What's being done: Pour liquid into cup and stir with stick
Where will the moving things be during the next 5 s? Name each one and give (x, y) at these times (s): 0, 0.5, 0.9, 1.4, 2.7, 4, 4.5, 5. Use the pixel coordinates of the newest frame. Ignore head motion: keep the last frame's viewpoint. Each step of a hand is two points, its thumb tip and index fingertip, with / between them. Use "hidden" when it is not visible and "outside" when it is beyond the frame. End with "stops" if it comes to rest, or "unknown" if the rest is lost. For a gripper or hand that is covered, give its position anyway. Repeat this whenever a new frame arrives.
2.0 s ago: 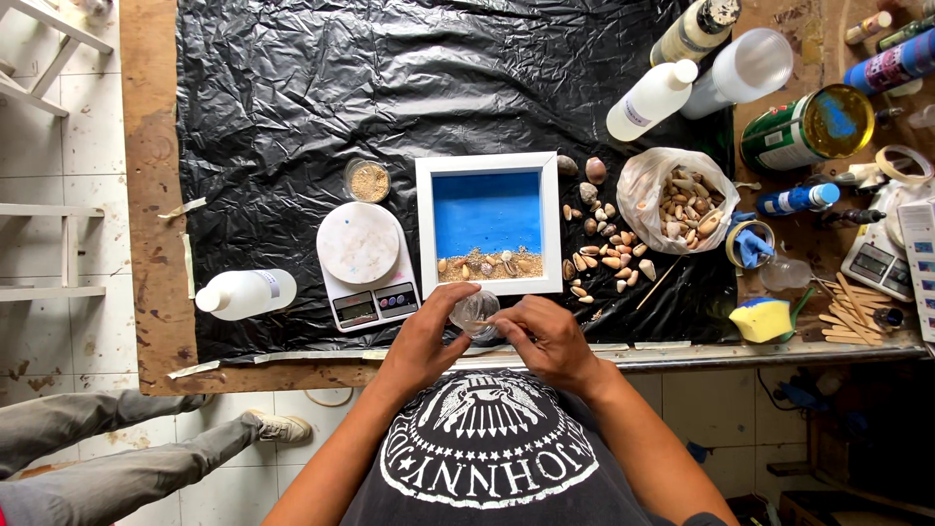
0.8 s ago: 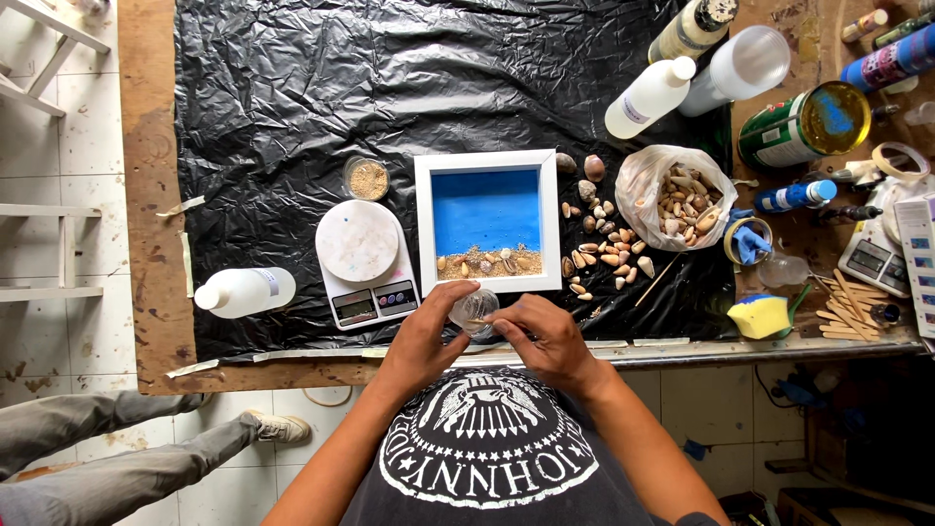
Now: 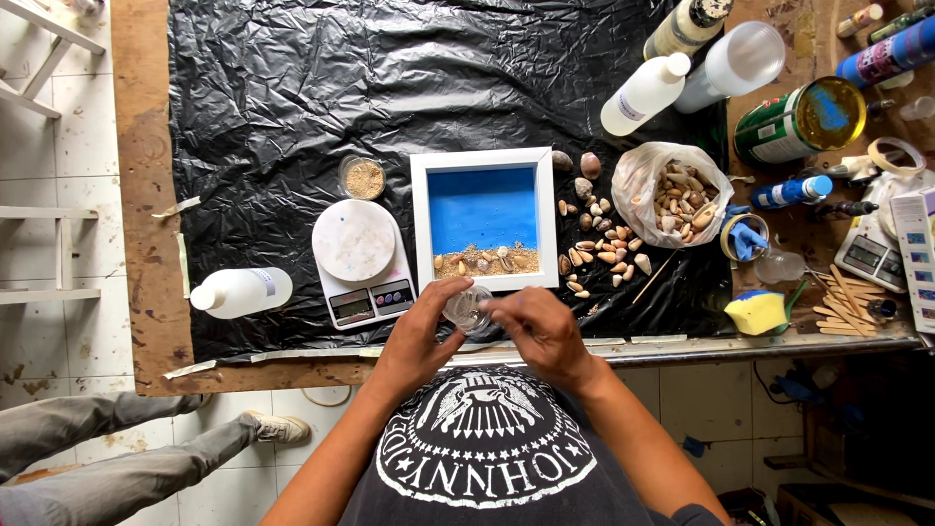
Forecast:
small clear plastic cup: (467, 308) (467, 310) (467, 309) (463, 312) (491, 305) (481, 301) (463, 306) (467, 305)
wooden stirring stick: (481, 311) (480, 299) (478, 318) (482, 296) (506, 309) (494, 297) (475, 320) (478, 312)
left hand: (460, 331)/(473, 283) (459, 332)/(472, 284) (463, 332)/(474, 286) (455, 336)/(469, 292) (486, 332)/(490, 281) (482, 321)/(480, 283) (465, 331)/(465, 288) (471, 329)/(468, 288)
right hand: (496, 314)/(482, 310) (496, 308)/(481, 301) (488, 322)/(480, 320) (498, 299)/(486, 293) (520, 310)/(505, 309) (506, 298)/(491, 299) (495, 325)/(485, 324) (495, 315)/(486, 312)

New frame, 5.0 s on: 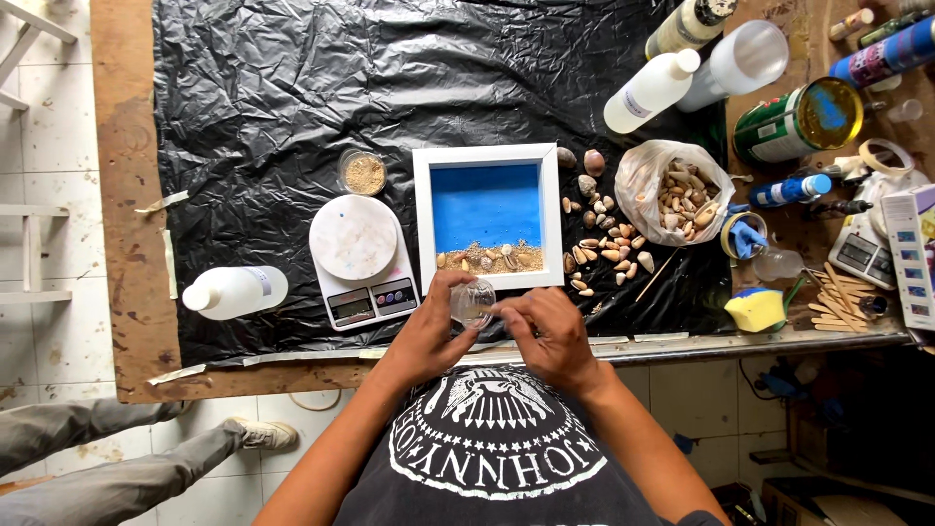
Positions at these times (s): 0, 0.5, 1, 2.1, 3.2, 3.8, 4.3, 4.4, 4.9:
left hand: (476, 328)/(473, 285) (481, 327)/(476, 285) (491, 333)/(486, 288) stops

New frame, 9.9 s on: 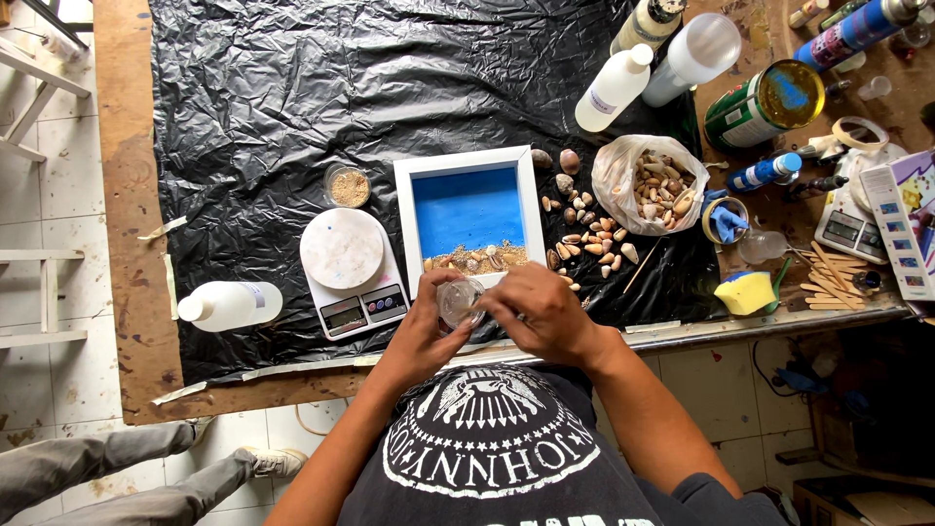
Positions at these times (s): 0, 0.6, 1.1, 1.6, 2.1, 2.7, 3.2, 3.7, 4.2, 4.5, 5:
wooden stirring stick: (475, 304) (471, 309) (466, 309) (470, 294) (463, 308) (475, 306) (459, 316) (468, 291) (467, 291) (468, 295) (480, 301)
left hand: (472, 325)/(458, 287) (472, 325)/(462, 286) (474, 334)/(463, 291) (458, 345)/(466, 301) (456, 332)/(462, 288) (458, 334)/(466, 289) (470, 333)/(473, 285) (471, 333)/(464, 291) (449, 326)/(442, 285) (451, 333)/(453, 292) (461, 335)/(465, 295)
right hand: (485, 303)/(479, 305) (479, 312)/(472, 314) (474, 313)/(467, 314) (477, 292)/(485, 294) (474, 308)/(464, 306) (489, 307)/(485, 311) (489, 319)/(478, 321) (486, 289)/(492, 288) (476, 293)/(486, 297) (486, 296)/(489, 299) (501, 304)/(498, 306)

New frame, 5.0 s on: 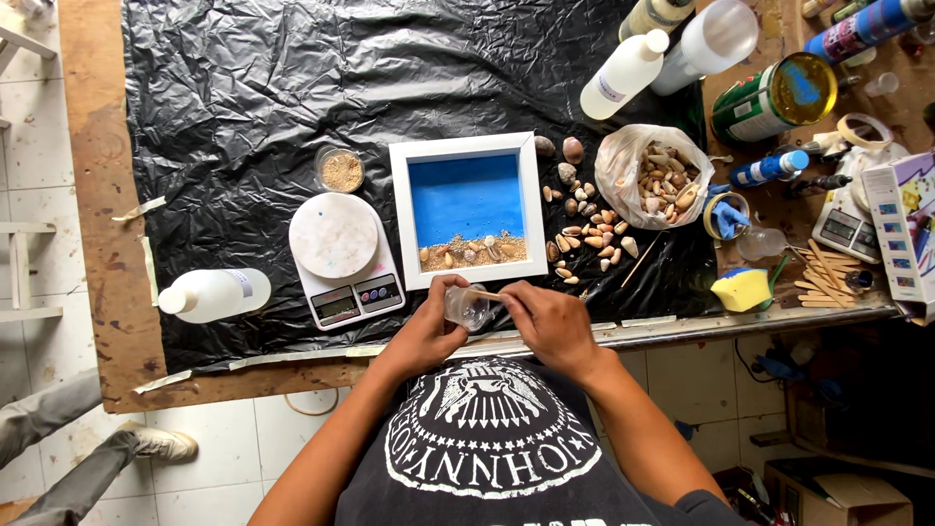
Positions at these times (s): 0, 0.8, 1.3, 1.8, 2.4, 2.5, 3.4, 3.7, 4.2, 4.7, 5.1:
wooden stirring stick: (484, 295) (479, 317) (479, 308) (485, 297) (488, 287) (478, 308) (479, 313) (481, 289) (484, 303) (481, 292) (462, 320)
right hand: (505, 299)/(501, 301) (498, 324)/(492, 325) (504, 309)/(493, 314) (506, 302)/(498, 305) (502, 290)/(507, 294) (496, 306)/(499, 307) (498, 320)/(498, 317) (493, 289)/(499, 294) (498, 310)/(506, 316) (502, 296)/(507, 307) (481, 335)/(487, 334)

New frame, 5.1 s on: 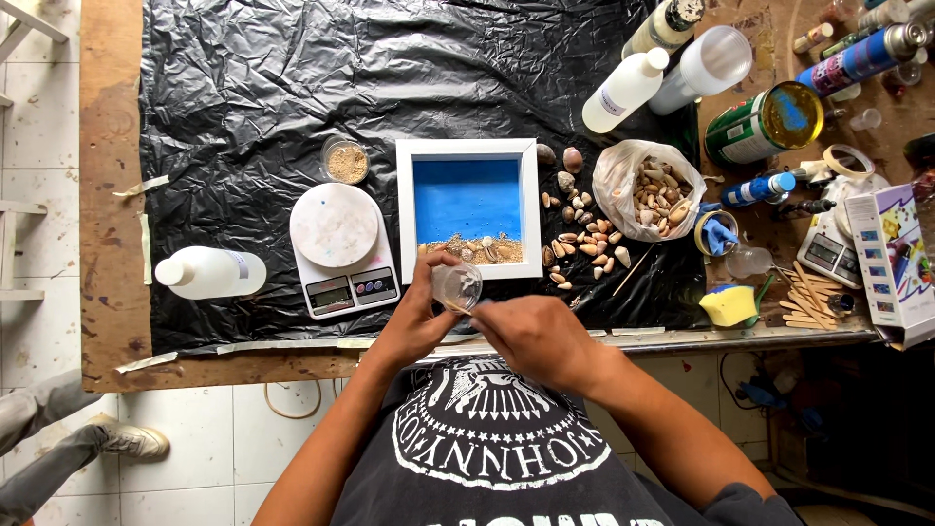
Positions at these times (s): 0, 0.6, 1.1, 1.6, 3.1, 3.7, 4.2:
wooden stirring stick: (460, 308) (465, 287) (487, 288) (487, 291) (483, 277) stops
right hand: (478, 323)/(484, 323) (501, 313)/(486, 296) (523, 304)/(504, 287) (523, 312)/(509, 299) (498, 282)/(487, 278) (485, 280)/(471, 278) (491, 280)/(486, 275)

